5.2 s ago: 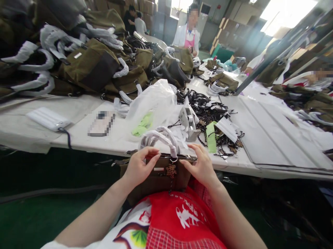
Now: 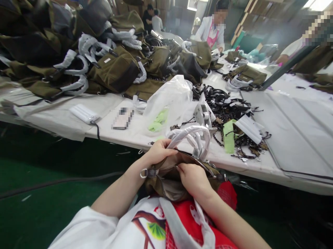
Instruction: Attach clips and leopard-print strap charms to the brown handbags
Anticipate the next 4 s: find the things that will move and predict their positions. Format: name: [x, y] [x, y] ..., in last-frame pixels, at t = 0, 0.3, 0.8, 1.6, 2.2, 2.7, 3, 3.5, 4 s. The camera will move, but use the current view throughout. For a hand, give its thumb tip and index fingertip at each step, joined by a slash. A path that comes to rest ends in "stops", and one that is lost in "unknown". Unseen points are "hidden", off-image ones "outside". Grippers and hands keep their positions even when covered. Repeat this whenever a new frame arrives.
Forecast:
brown handbag with white-wrapped handles: [180, 176] [177, 176] [183, 178] [176, 174] [173, 171] [178, 179] [180, 182] [182, 183] [180, 176]
left hand: [177, 153]/[176, 150] [171, 165]/[177, 159] [170, 154]/[175, 156] unknown
right hand: [180, 168]/[179, 173] [183, 170]/[184, 174] [170, 185]/[170, 182] [158, 137]/[158, 140] [157, 133]/[154, 133] [176, 170]/[174, 173] [178, 175]/[175, 178] [184, 181]/[187, 184] [185, 175]/[184, 176]

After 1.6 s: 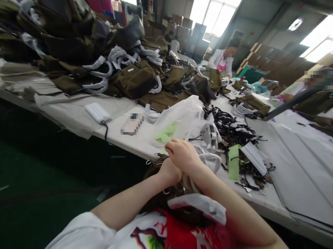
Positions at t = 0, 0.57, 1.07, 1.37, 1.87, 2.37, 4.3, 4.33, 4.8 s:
brown handbag with white-wrapped handles: [180, 194] [176, 190] [182, 200] [185, 204] [186, 206] [184, 198] [191, 198] [188, 195] [195, 195]
right hand: [169, 152]/[168, 154] [165, 145]/[162, 144] [180, 190]/[178, 193] [182, 196]/[178, 199] [187, 205]/[189, 208] [188, 196]/[187, 198] unknown

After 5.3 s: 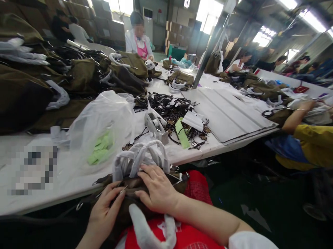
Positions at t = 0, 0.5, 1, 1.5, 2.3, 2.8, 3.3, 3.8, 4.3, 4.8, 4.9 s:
brown handbag with white-wrapped handles: [143, 201] [144, 198] [143, 197] [143, 197] [147, 198] [136, 208] [140, 206] [139, 206] [135, 208] [137, 204] [138, 204]
small piece of clear tape: hidden [171, 137] [177, 134] [182, 127] [179, 130] [118, 156] [113, 166] [120, 198] [120, 192] [121, 200] [122, 203]
left hand: [123, 192]/[126, 192] [121, 195]/[127, 189] [120, 195]/[126, 190] [120, 196]/[126, 191] [120, 198]/[124, 195] [119, 204]/[124, 200] [118, 201]/[125, 197] [123, 197]/[128, 194] [122, 200]/[127, 197] [116, 198]/[118, 205] [117, 197]/[118, 204]
right hand: [137, 195]/[137, 175] [176, 142]/[173, 141] [179, 135]/[178, 136] [184, 128]/[181, 124] [182, 129]/[183, 127] [121, 158]/[122, 151] [116, 169]/[117, 155] [130, 225]/[129, 227] [123, 200]/[122, 201] [129, 201]/[134, 209] [129, 203]/[136, 213]

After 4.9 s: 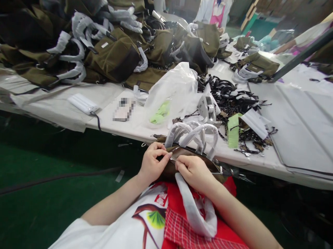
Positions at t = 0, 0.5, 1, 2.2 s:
brown handbag with white-wrapped handles: [185, 167] [186, 167] [186, 166] [189, 161]
left hand: [170, 153]/[170, 158] [170, 155]/[171, 159] [162, 157]/[165, 161] [198, 108]/[195, 107]
right hand: [179, 163]/[182, 172] [176, 160]/[178, 169] [168, 163]/[170, 164] [173, 155]/[171, 160]

